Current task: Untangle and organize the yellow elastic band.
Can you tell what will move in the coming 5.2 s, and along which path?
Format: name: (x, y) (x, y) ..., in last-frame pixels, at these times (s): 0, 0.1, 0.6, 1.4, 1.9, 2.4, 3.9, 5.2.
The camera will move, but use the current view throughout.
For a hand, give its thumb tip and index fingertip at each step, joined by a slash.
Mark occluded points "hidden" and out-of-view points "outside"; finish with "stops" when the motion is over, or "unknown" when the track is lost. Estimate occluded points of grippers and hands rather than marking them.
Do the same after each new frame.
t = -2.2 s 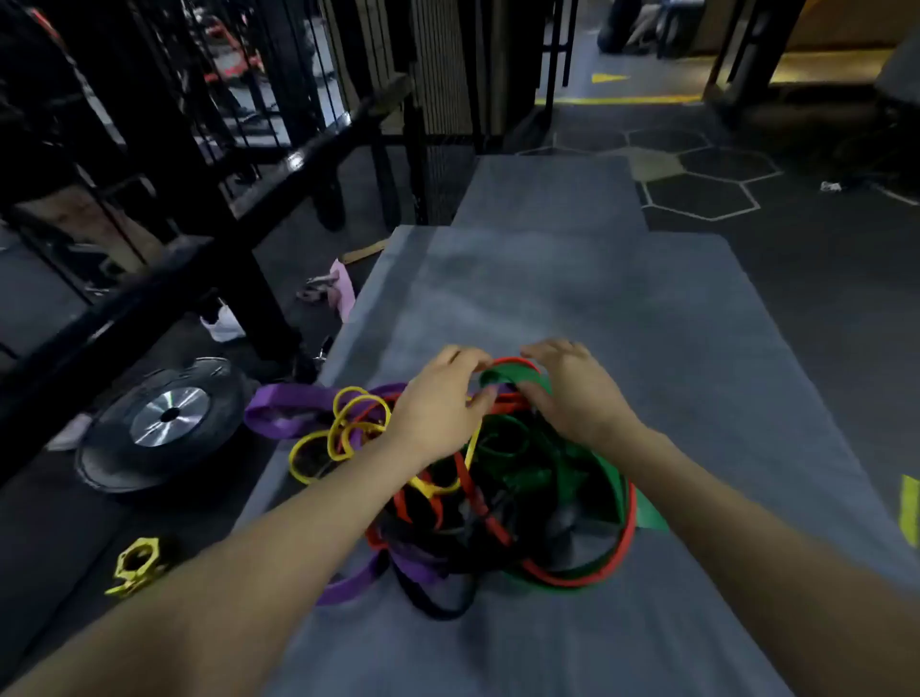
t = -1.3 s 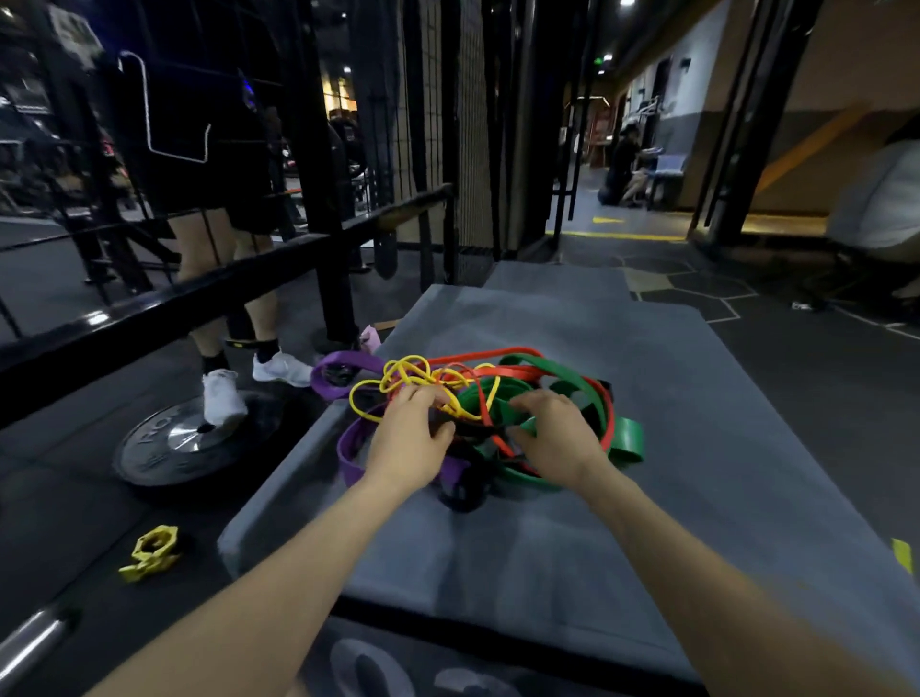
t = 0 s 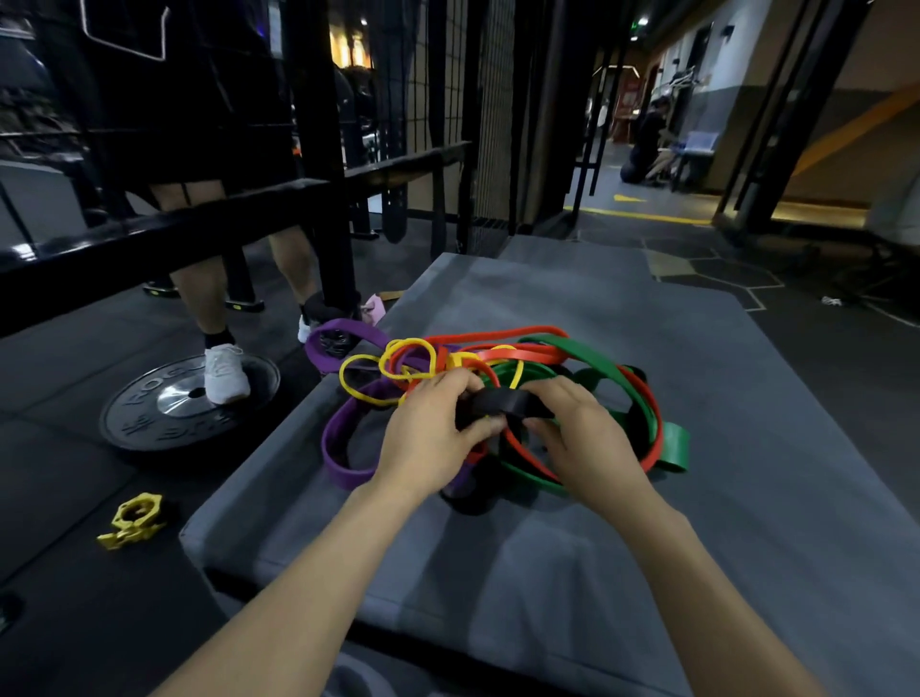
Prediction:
yellow elastic band: (410, 365) (410, 365) (410, 365) (426, 363) (431, 364) (431, 384) stops
red elastic band: (496, 366) (496, 366) (496, 366) (436, 394) (426, 405) (438, 428) (414, 448) (440, 445)
black elastic band: (500, 407) (491, 417) (497, 421) (481, 379) (461, 382) (464, 412) (458, 450) (465, 435)
left hand: (501, 421)/(480, 393) (483, 441)/(471, 400) (454, 413)/(444, 407) (408, 380)/(417, 367) (399, 370)/(404, 348) (440, 411)/(434, 401) (368, 389)/(359, 403) (399, 418)/(397, 417)
right hand: (528, 414)/(520, 385) (520, 423)/(511, 392) (543, 430)/(533, 411) (548, 417)/(546, 355) (459, 400)/(459, 391) (488, 421)/(489, 405) (498, 416)/(483, 402) (505, 424)/(500, 411)

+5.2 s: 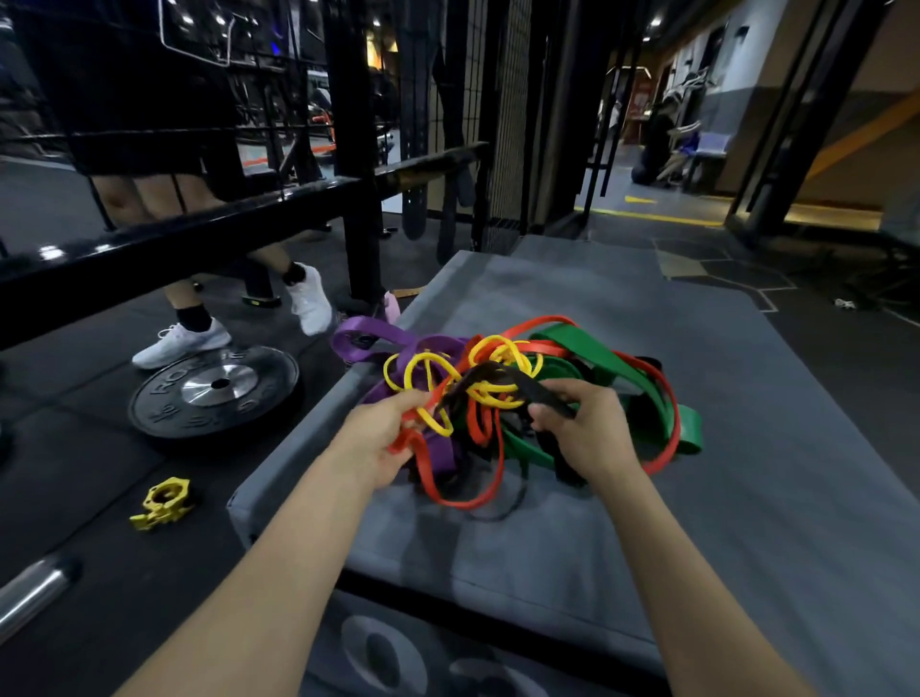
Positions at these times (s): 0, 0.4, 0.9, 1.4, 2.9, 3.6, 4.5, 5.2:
yellow elastic band: (474, 377) (482, 357) (471, 347) (509, 363) (491, 368) (470, 331) (467, 312) (501, 277)
red elastic band: (474, 424) (483, 373) (480, 270) (498, 302) (507, 297) stops
black elastic band: (525, 395) (522, 399) (607, 313) stops
left hand: (434, 400)/(433, 399) (430, 341)/(443, 329) (424, 312)/(441, 304) (433, 336)/(449, 322) (447, 302)/(463, 307) (466, 297)/(466, 285) (439, 249)/(447, 256) (509, 310)/(503, 326)
right hand: (534, 407)/(529, 395) (502, 440)/(497, 411) (487, 376)/(507, 390) (564, 361)/(555, 359) (518, 394)/(512, 386) (490, 268)/(500, 283) (511, 376)/(511, 386) (544, 158)/(539, 140)

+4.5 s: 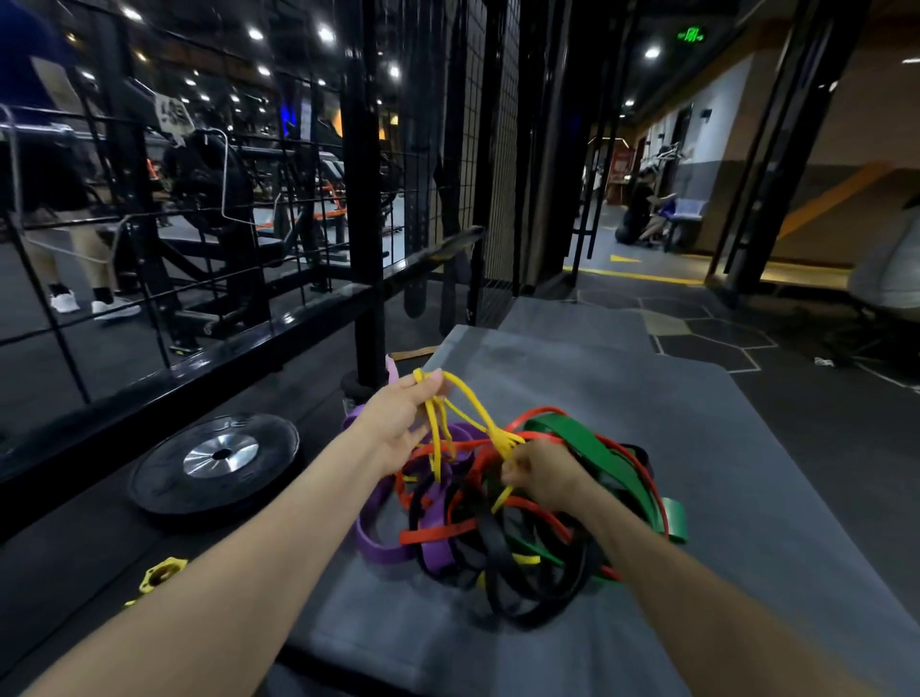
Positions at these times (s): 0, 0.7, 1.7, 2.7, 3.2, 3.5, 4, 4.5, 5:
yellow elastic band: (467, 424) (496, 401) (506, 420) (480, 375) (479, 372) (502, 378) (524, 355) (587, 264) (568, 380)
left hand: (443, 370)/(449, 378) (504, 421)/(499, 436) (448, 395)/(437, 416) (504, 377)/(486, 391) (491, 364)/(484, 380) (478, 376)/(469, 394) (500, 273)/(511, 290) (563, 174)/(582, 188) (526, 308)/(536, 327)
right hand: (507, 476)/(507, 486) (530, 308)/(525, 295) (573, 321)/(576, 339) (498, 440)/(515, 445) (521, 404)/(542, 421) (575, 381)/(583, 407) (571, 379)/(590, 398) (614, 273)/(619, 294) (643, 341)/(637, 354)

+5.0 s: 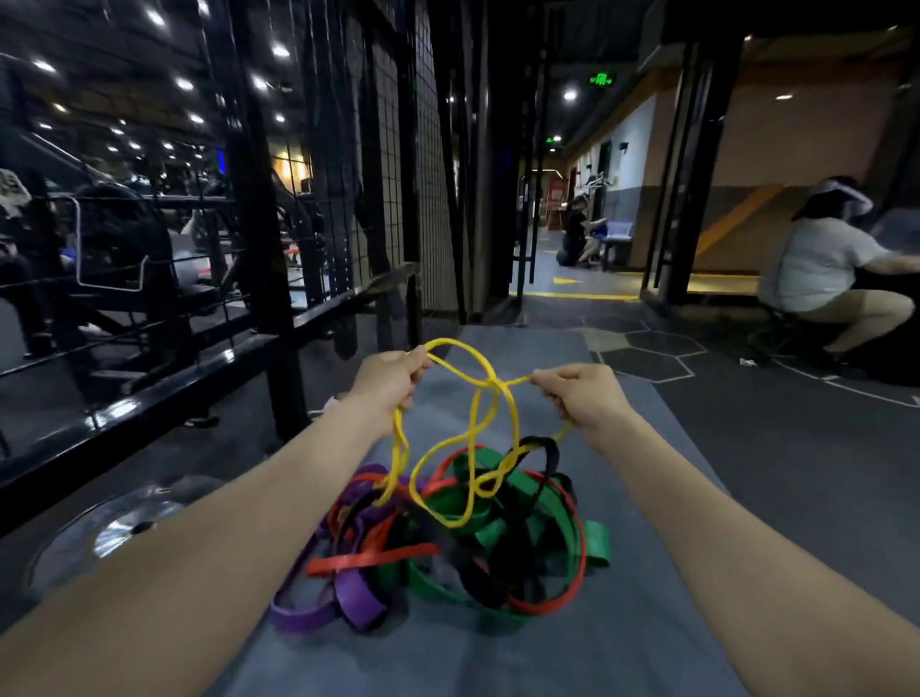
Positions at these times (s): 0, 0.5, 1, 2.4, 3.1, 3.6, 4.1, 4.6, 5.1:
yellow elastic band: (467, 417) (459, 411) (445, 425) (425, 493) (420, 495) (382, 509) (393, 492) (390, 487) (385, 417)
black elastic band: (503, 539) (503, 539) (503, 509) (547, 540) (462, 659) (442, 659) (449, 604) (493, 531) (477, 522)
left hand: (421, 348)/(431, 367) (404, 327)/(416, 343) (443, 358)/(434, 370) (416, 422)/(408, 426) (432, 469)/(436, 444) (380, 466)/(385, 443) (368, 425)/(364, 439) (371, 387)/(365, 437) (370, 290)/(368, 323)
right hand: (534, 371)/(532, 384) (519, 406)/(533, 421) (527, 372)/(516, 389) (589, 481)/(609, 504) (432, 589)/(450, 570) (495, 520)/(478, 508) (490, 449)/(484, 442) (541, 362)/(545, 399) (524, 391)/(538, 418)

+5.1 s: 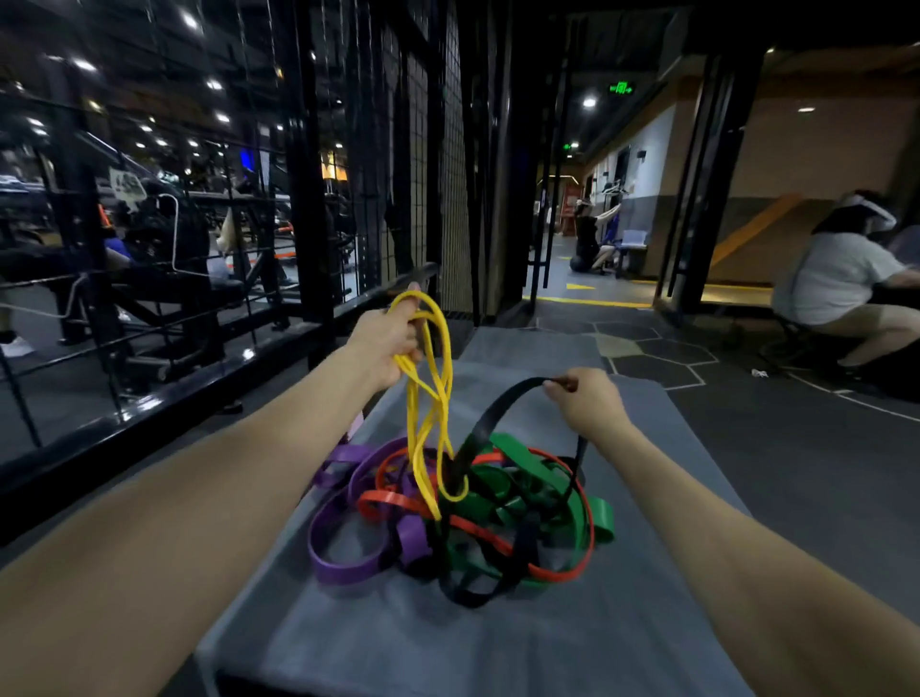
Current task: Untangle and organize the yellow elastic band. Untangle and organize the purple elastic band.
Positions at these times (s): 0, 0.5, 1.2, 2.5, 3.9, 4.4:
yellow elastic band: (428, 395) (487, 289) (545, 362) (601, 495) (604, 528) (600, 529)
purple elastic band: (367, 517) (367, 517) (421, 519) (466, 562) (442, 577) (441, 575)
red elastic band: (460, 520) (460, 520) (448, 557) (478, 470) (463, 488) (462, 496)
black elastic band: (506, 489) (503, 463) (542, 503) (562, 605) (536, 620) (536, 620)
left hand: (419, 286)/(418, 314) (486, 171)/(490, 203) (492, 477)/(485, 464) (487, 495)/(481, 478) (425, 532)/(425, 530) (421, 535)/(444, 518)
right hand: (548, 379)/(560, 402) (455, 339)/(479, 341) (539, 328)/(536, 343) (618, 465)/(629, 476) (448, 501)/(433, 509) (475, 537)/(456, 541)

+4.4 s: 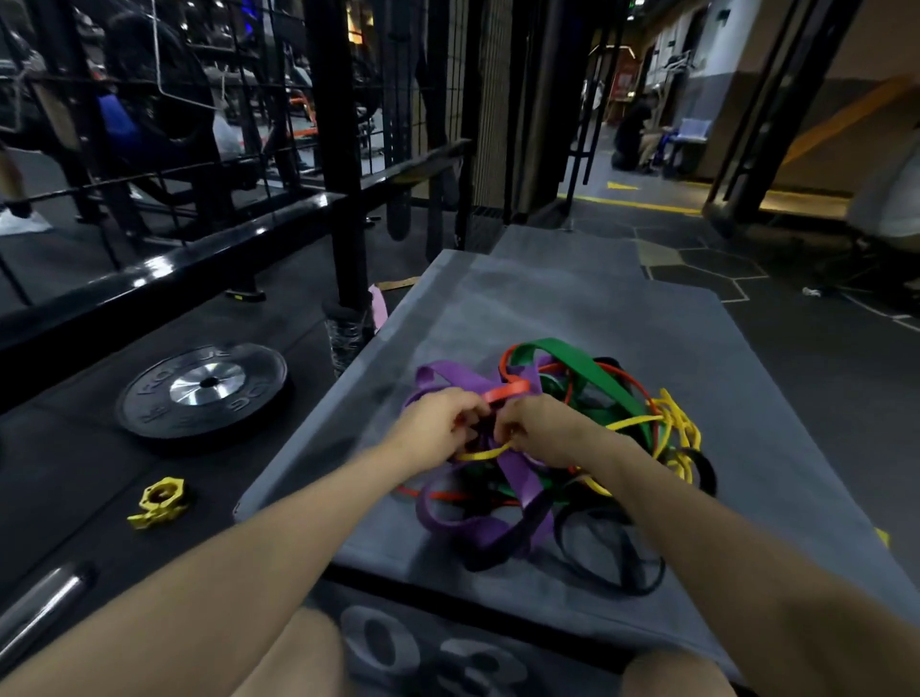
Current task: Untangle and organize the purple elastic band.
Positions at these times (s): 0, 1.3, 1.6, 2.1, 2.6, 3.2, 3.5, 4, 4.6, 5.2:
yellow elastic band: (661, 435) (674, 425) (676, 429) (647, 409) (647, 409) (682, 415) (702, 419) (716, 435) (744, 467) (710, 481)
purple elastic band: (482, 467) (461, 417) (446, 429) (460, 446) (453, 398) (481, 421) (477, 425) (490, 413) (480, 414) (472, 420)
red elastic band: (506, 391) (515, 399) (510, 390) (489, 378) (503, 355) (599, 406) stops
left hand: (461, 427)/(484, 412) (416, 380)/(445, 380) (407, 398)/(428, 384) (467, 435)/(452, 422) (456, 387)/(446, 357) (507, 402)/(524, 354) (523, 418)/(528, 377) (496, 408)/(495, 401) (531, 472)/(532, 475) (547, 437)/(518, 437)
right hand: (518, 433)/(497, 435) (556, 395)/(561, 398) (535, 432)/(538, 430) (496, 416)/(524, 377) (541, 335)/(544, 328) (547, 420)/(566, 402) (558, 424)/(572, 428) (680, 331)/(664, 337) (605, 433)/(598, 437) (583, 434)/(583, 443)

